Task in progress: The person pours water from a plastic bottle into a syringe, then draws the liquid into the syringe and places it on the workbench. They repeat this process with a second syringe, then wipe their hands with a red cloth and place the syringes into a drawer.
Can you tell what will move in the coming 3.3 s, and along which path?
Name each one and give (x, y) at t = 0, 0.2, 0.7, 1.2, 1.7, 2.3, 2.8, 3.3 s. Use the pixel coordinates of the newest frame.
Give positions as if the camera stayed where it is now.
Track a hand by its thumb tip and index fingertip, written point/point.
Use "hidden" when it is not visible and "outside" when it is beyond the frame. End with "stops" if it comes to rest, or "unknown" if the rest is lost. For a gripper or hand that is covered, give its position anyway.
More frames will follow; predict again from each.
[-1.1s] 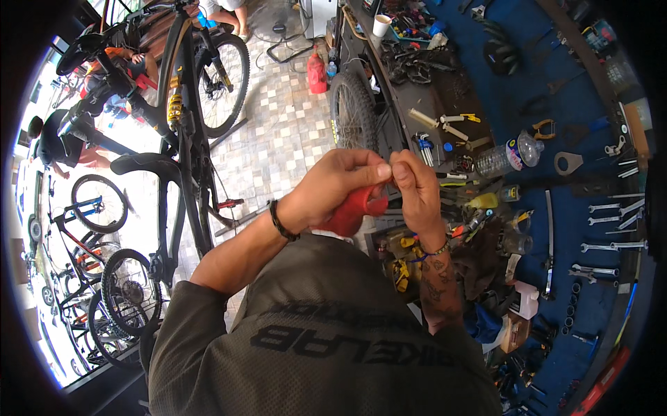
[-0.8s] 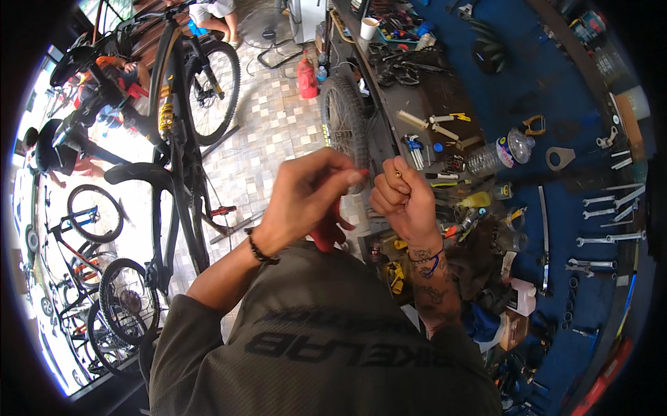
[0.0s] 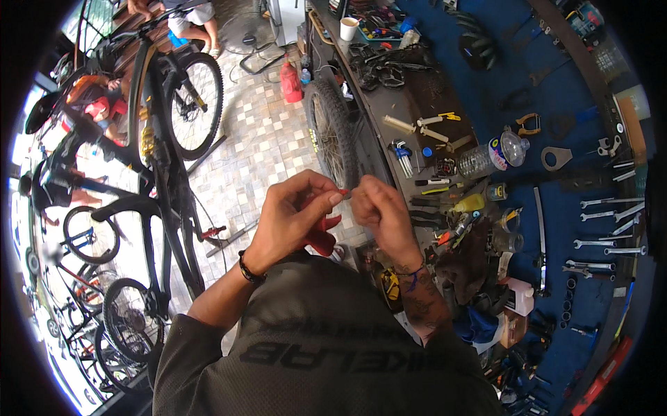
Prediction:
red cloth: (322, 233) (314, 201) (316, 118) (347, 92) (280, 155) (273, 245) (263, 248) (260, 249)
small brass fitting: (351, 193) (375, 152) (396, 116) hidden hidden hidden hidden hidden
left hand: (336, 195)/(334, 192) (325, 166)/(323, 167) (315, 122)/(314, 126) (363, 69)/(362, 73) (285, 104)/(283, 107) (254, 228)/(243, 237) (251, 240)/(240, 247) (249, 240)/(238, 246)
right hand: (370, 180)/(371, 207) (374, 129)/(373, 140) (401, 120)/(406, 117) (248, 103)/(222, 113) (382, 293)/(379, 287) (380, 279)/(378, 276) (378, 280)/(376, 277) (375, 281)/(373, 275)

